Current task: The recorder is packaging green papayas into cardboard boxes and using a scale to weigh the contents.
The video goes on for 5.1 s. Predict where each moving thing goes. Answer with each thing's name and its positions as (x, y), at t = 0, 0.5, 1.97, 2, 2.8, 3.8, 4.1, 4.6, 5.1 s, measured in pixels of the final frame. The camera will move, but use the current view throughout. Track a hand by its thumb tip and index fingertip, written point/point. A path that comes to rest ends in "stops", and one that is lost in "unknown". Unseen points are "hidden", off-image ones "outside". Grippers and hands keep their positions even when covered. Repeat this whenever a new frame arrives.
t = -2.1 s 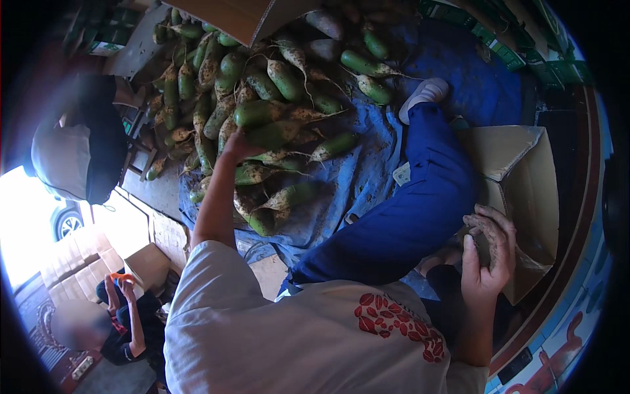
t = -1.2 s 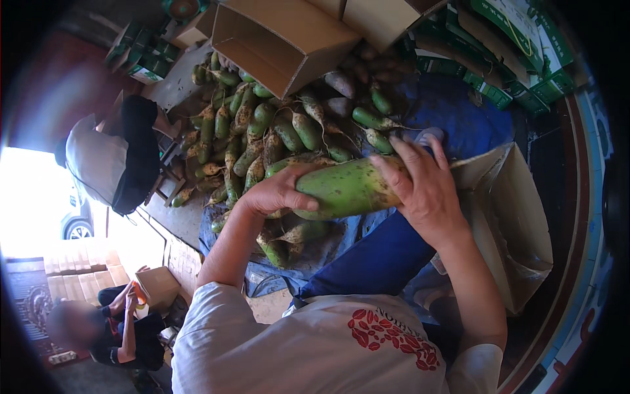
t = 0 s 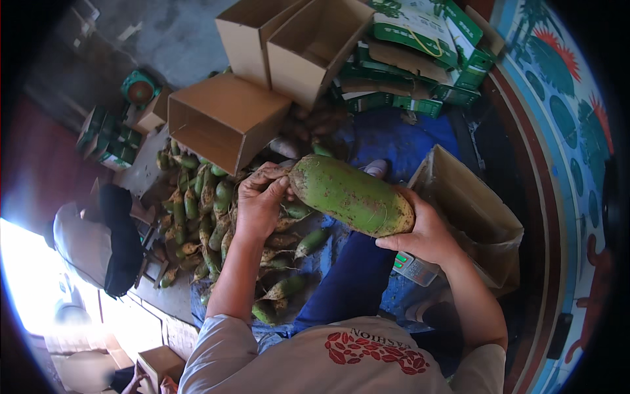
large green radish (papaya-like): (351, 195) (443, 187) (443, 210) (442, 209) (454, 212) stops
left hand: (290, 181)/(290, 174) (318, 143)/(316, 129) (452, 256)/(434, 238) (453, 254)/(435, 238) (283, 150)/(287, 151) (288, 173)/(282, 169) (209, 182)/(209, 183) (213, 198)/(206, 200) (331, 164)/(329, 161)
right hand: (384, 243)/(389, 189) (470, 244)/(476, 196) (453, 225)/(454, 214) (454, 224)/(454, 215) (540, 316)/(541, 316) (532, 253)/(534, 246) (526, 226)/(534, 218) (526, 236)/(533, 220) (516, 244)/(520, 231)

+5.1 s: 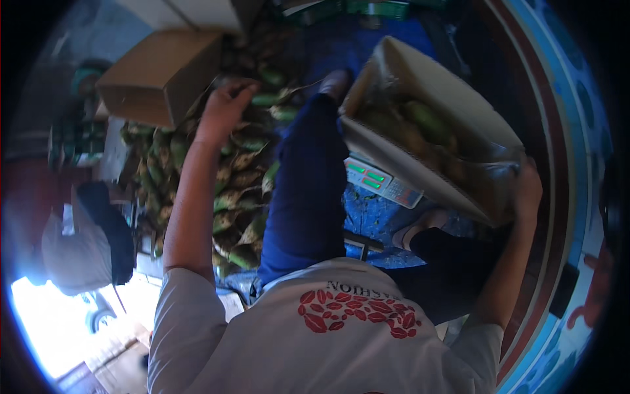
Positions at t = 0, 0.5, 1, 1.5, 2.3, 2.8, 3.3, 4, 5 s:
clear plastic bag: (433, 136) (435, 140) (442, 144) (445, 146) (445, 158) (438, 150) (424, 144) (424, 145) (420, 139)
left hand: (253, 87)/(255, 84) (366, 87)/(355, 76) (370, 100)/(366, 85) (387, 81)/(390, 44) (501, 140)/(489, 130) (439, 116)/(428, 124) (433, 117)/(404, 101) (400, 135)/(382, 111) (392, 78)/(396, 77)
right hand: (517, 171)/(522, 156) (381, 79)/(388, 72) (402, 63)/(407, 68) (496, 142)/(508, 146) (482, 179)/(487, 171) (487, 160)/(494, 154) (453, 130)/(447, 129) (458, 134)/(443, 123) (448, 122)/(436, 116)

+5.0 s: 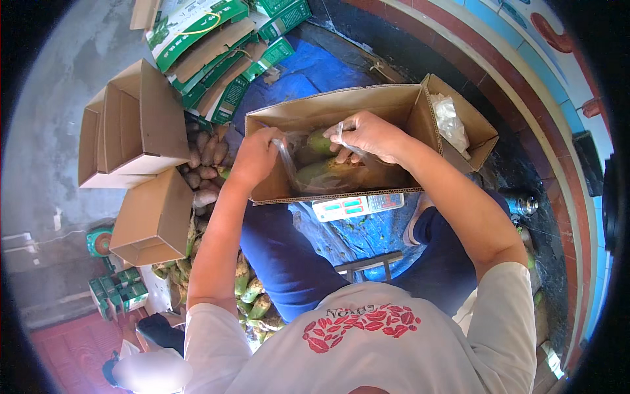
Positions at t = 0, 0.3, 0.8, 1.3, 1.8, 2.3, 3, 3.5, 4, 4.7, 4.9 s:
clear plastic bag: (333, 167) (332, 167) (329, 166) (337, 166) (338, 166) stops
left hand: (277, 142)/(281, 137) (281, 145)/(280, 144) (279, 135)/(278, 131) (307, 138)/(308, 130) (321, 151)/(310, 142) (336, 154)/(335, 153) (330, 152)/(321, 151) (313, 146)/(315, 147) (316, 146)/(320, 151) (324, 154)/(320, 159) (326, 152)/(322, 157)
right hand: (335, 139)/(329, 139) (333, 141)/(327, 142) (330, 141)/(327, 144) (332, 136)/(325, 133) (327, 152)/(317, 145) (335, 160)/(341, 145) (342, 157)/(342, 147) (360, 159)/(362, 152) (359, 164)/(364, 163) (353, 133)/(348, 136) (354, 134)/(347, 133)

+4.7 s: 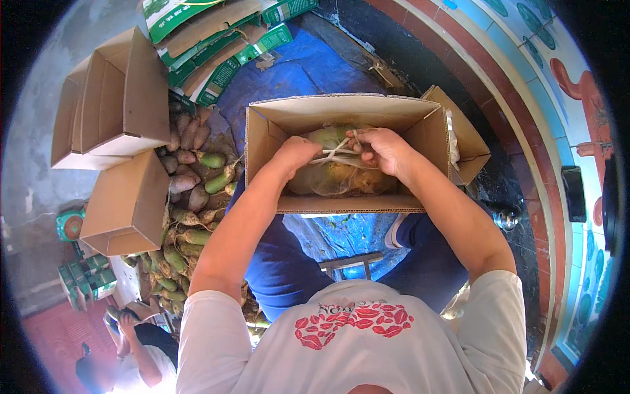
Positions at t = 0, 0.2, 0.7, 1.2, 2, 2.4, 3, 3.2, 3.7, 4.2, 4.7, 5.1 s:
large green radish (papaya-like): (333, 136) (333, 136) (333, 136) (333, 136) (333, 136) (333, 136) (356, 143) (356, 135) (395, 145) (507, 278) (437, 309) (443, 313)
open cardboard box with plastic liner: (346, 155) (346, 155) (346, 155) (346, 155) (346, 155) (346, 155) (353, 152) (342, 129) (383, 160) (499, 290) (446, 332) (448, 331)
clear plastic bag: (340, 164) (340, 164) (345, 167) (343, 168) (341, 165) (339, 166) (358, 151) (346, 143) (386, 162) (489, 285) (442, 322) (448, 325)
left hand: (322, 151)/(317, 156) (325, 149)/(320, 155) (332, 145)/(339, 146) (335, 146)/(336, 147) (312, 154)/(301, 151) (308, 156)/(297, 150) (300, 193)/(296, 176) (292, 188)/(288, 175) (322, 195)/(319, 188) (453, 282)/(461, 284) (431, 316)/(433, 314) (499, 232)/(508, 223)
right hand: (356, 134)/(349, 136) (357, 136)/(349, 133) (343, 151)/(339, 134) (331, 153)/(332, 144) (338, 157)/(344, 158) (348, 158)/(353, 153) (392, 93)/(391, 83) (374, 89)/(371, 86) (418, 110)/(420, 104) (523, 274)/(533, 264) (456, 344)/(460, 344) (478, 305)/(486, 300)

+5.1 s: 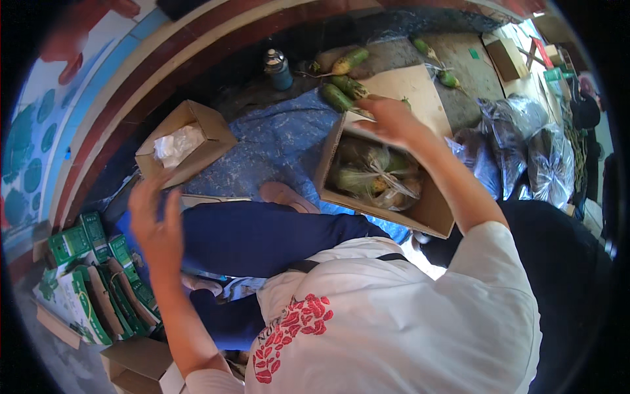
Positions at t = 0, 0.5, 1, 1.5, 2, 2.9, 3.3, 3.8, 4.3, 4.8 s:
open cardboard box with plastic liner: (386, 175) (383, 168) (385, 164) (377, 166) (412, 187) hidden hidden hidden hidden hidden
clear plastic bag: (376, 174) (369, 187) (352, 190) (390, 185) (428, 209) hidden hidden hidden hidden hidden
left hand: (175, 192)/(167, 176) (153, 301)/(148, 296) (157, 301)/(152, 295) (159, 301)/(155, 296) (161, 290)/(157, 286) (154, 296)/(147, 292) (161, 334)/(152, 331) (234, 359)/(232, 361) (248, 370)/(251, 370) (253, 348)/(255, 351)
right hand: (359, 126)/(362, 108) (318, 160)/(319, 143) (303, 165)/(305, 150) (333, 170)/(333, 152) (381, 184)/(384, 167) (402, 251)/(408, 241) (340, 151)/(337, 144) (119, 227)/(117, 222) (139, 254)/(138, 251) (143, 286)/(140, 284)

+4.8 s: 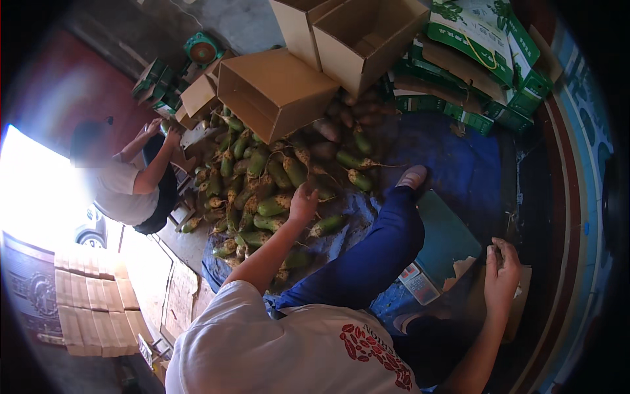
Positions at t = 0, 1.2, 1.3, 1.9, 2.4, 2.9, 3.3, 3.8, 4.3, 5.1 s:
empty brown cardboard box: (276, 93) (276, 93) (276, 93) (276, 93) (277, 91) (277, 90) (277, 90) (284, 77) (288, 74) (351, 70)
left hand: (318, 191)/(309, 183) (318, 142)/(291, 121) (320, 143)/(294, 123) (317, 179)/(300, 159) (292, 140)/(271, 132) (293, 119)/(273, 110) (297, 114)/(268, 106) (323, 90)/(294, 75) (334, 96)/(310, 73) (429, 180)/(452, 176)
right hand: (496, 248)/(498, 241) (495, 264)/(500, 253) (495, 264)/(500, 253) (489, 264)/(494, 255) (488, 266)/(493, 259) (478, 260)/(484, 255) (477, 266)/(483, 259) (477, 269)/(482, 259) (478, 273)/(485, 262) (480, 274)/(485, 263)

